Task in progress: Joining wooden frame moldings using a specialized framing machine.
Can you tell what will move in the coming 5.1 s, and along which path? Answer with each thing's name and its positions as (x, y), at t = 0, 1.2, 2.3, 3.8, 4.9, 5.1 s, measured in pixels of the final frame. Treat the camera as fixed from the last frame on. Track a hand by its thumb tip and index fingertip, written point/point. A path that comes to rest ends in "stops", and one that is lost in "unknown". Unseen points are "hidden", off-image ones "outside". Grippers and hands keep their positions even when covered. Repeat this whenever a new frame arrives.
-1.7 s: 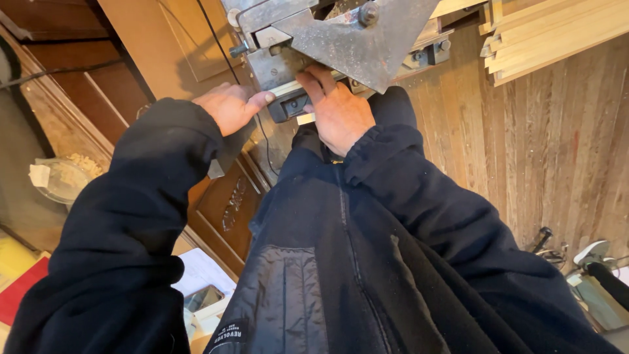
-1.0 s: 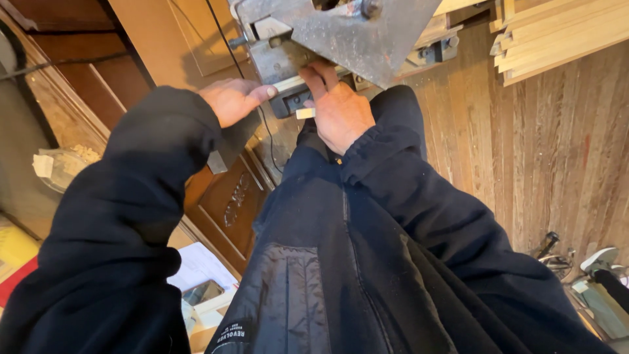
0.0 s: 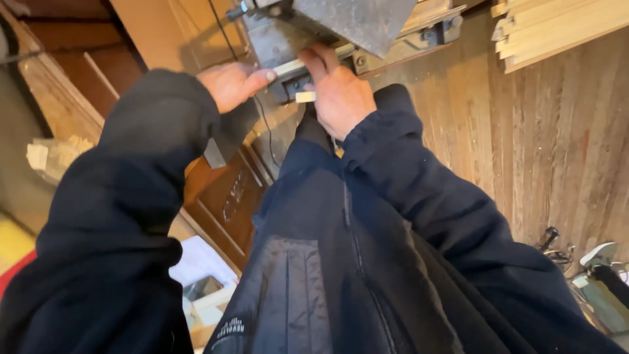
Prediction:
short mitered wooden molding: (288, 69) (215, 188) (466, 126) (490, 161) (512, 42) (495, 41)
cut length of wooden molding: hidden (387, 53) (592, 113) hidden hidden hidden
small pale wood shim: (306, 96) (299, 92) (615, 126) (530, 111) outside outside
left hand: (271, 74)/(253, 90) (202, 195)/(246, 218) (450, 165)/(446, 157) (462, 196)/(458, 181) (487, 60)/(487, 28) (479, 52)/(474, 40)
right hand: (310, 87)/(305, 56) (319, 92)/(306, 71) (601, 108)/(584, 125) (511, 108)/(496, 116) outside (569, 4)/outside

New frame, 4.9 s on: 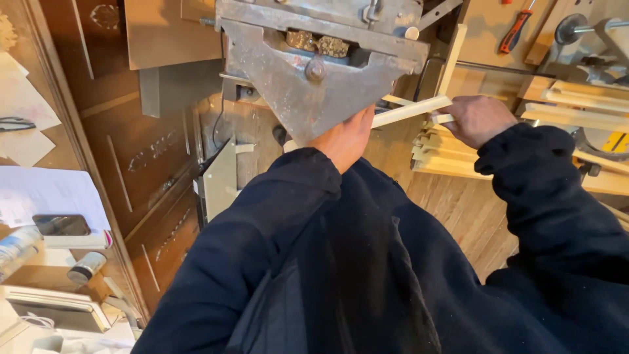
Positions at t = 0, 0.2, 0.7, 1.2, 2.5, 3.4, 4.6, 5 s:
short mitered wooden molding: (378, 119) (374, 118) (409, 106) (384, 114) (377, 107) (378, 105) (379, 102) (382, 102)
long wooden molding strip: (531, 136) (568, 142) (567, 144) (568, 142) (566, 137) (573, 132) (568, 134) (569, 140)
small pale wood shim: (442, 119) (428, 120) hidden hidden hidden hidden hidden hidden
left hand: (361, 123)/(368, 100) (362, 119)/(363, 110) (360, 116)/(360, 104) (362, 112)/(361, 97) (362, 110)/(360, 100) (363, 107)/(361, 106) stops
right hand: (440, 123)/(436, 113) (426, 125)/(425, 113) (411, 115)/(410, 103) (407, 106)/(399, 99) (406, 100)/(405, 97) (405, 95)/(406, 97) stops

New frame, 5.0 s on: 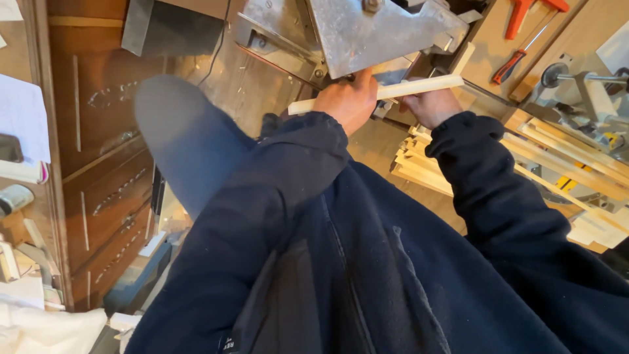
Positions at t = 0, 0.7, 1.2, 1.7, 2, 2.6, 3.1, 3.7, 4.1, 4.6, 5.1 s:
short mitered wooden molding: (380, 93) (367, 107) (209, 105) (176, 80) (165, 81) (178, 136) (228, 195) (210, 57) outside outside outside
long wooden molding strip: (526, 174) (513, 175) (471, 207) (416, 212) (405, 223) (391, 225) (402, 244) (459, 180) (470, 142) (470, 132) (457, 123)
small pale wood shim: hidden (474, 142) (406, 198) (311, 215) (297, 224) (295, 222) (296, 206) (410, 166) (431, 121) (425, 82) (294, 58)
small pale wood shim: hidden hidden (391, 175) (296, 188) (285, 197) (284, 197) hidden hidden hidden hidden hidden
left hand: (364, 92)/(361, 86) (346, 107)/(355, 92) (215, 128)/(214, 122) (177, 144)/(179, 123) (167, 143)/(164, 109) (152, 134)/(146, 124) (219, 184)/(242, 168) (196, 56)/(211, 50) outside outside outside
right hand: (402, 98)/(400, 97) (456, 144)/(465, 139) (386, 185)/(400, 178) (292, 195)/(303, 186) (279, 205)/(291, 195) (277, 205)/(289, 195) (285, 210)/(288, 191) (403, 171)/(404, 154) (432, 126)/(432, 108) (421, 84)/(425, 74) (310, 68)/(305, 19)

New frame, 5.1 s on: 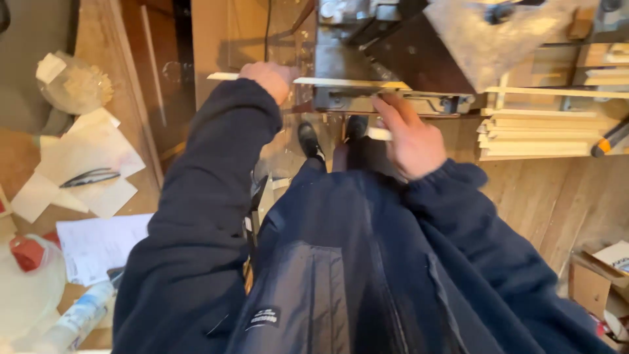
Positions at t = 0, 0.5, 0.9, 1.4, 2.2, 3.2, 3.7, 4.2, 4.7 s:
short mitered wooden molding: (300, 81) (286, 86) (280, 84) (282, 87) (287, 87) (297, 86) (315, 82) (336, 85) (333, 76)
small pale wood shim: (379, 134) (347, 99) (345, 93) (347, 94) (355, 95) (363, 91) (367, 96) (371, 100) (364, 95)
small pale wood shim: hidden hidden hidden hidden hidden hidden (359, 146) (365, 74) (343, 67)
left hand: (283, 80)/(293, 75) (195, 95)/(168, 76) (239, 89)/(227, 73) (227, 94)/(219, 83) (229, 92)/(226, 84) (381, 132)/(387, 120) (357, 154)/(357, 152) (347, 65)/(349, 62) (332, 47)/(331, 45)
right hand: (395, 135)/(378, 102) (358, 106)/(342, 86) (350, 102)/(341, 84) (355, 102)/(344, 86) (359, 103)/(351, 83) (366, 100)/(365, 78) (374, 103)/(377, 81) (384, 106)/(376, 82) (377, 104)/(370, 76)

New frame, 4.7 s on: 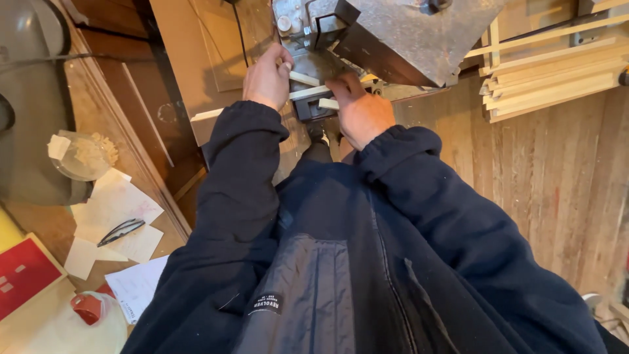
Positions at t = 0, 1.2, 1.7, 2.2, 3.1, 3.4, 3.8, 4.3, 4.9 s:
short mitered wooden molding: (293, 95) (212, 110) (218, 106) (218, 104) (218, 103) (224, 100) (230, 96) stops
long wooden molding strip: (536, 36) (536, 36) (569, 35) (569, 40) (564, 46) (558, 41) (554, 40) (541, 41) (520, 45)
small pale wood shim: (328, 103) (436, 102) (503, 72) hidden hidden hidden (514, 45) (510, 44) (508, 41)
left hand: (287, 64)/(286, 61) (307, 86)/(303, 80) (311, 85)/(314, 77) (311, 86)/(317, 75) (311, 86)/(320, 77) (318, 82)/(326, 73) (324, 78)/(332, 69) (325, 79)/(337, 68) (323, 77)/(325, 69)
right hand: (344, 109)/(329, 83) (433, 95)/(422, 87) (484, 66)/(475, 57) (488, 59)/(476, 58) (482, 57)/(472, 59) (486, 48)/(475, 51) (487, 42)/(479, 40) (491, 35)/(479, 38) (496, 34)/(479, 35)

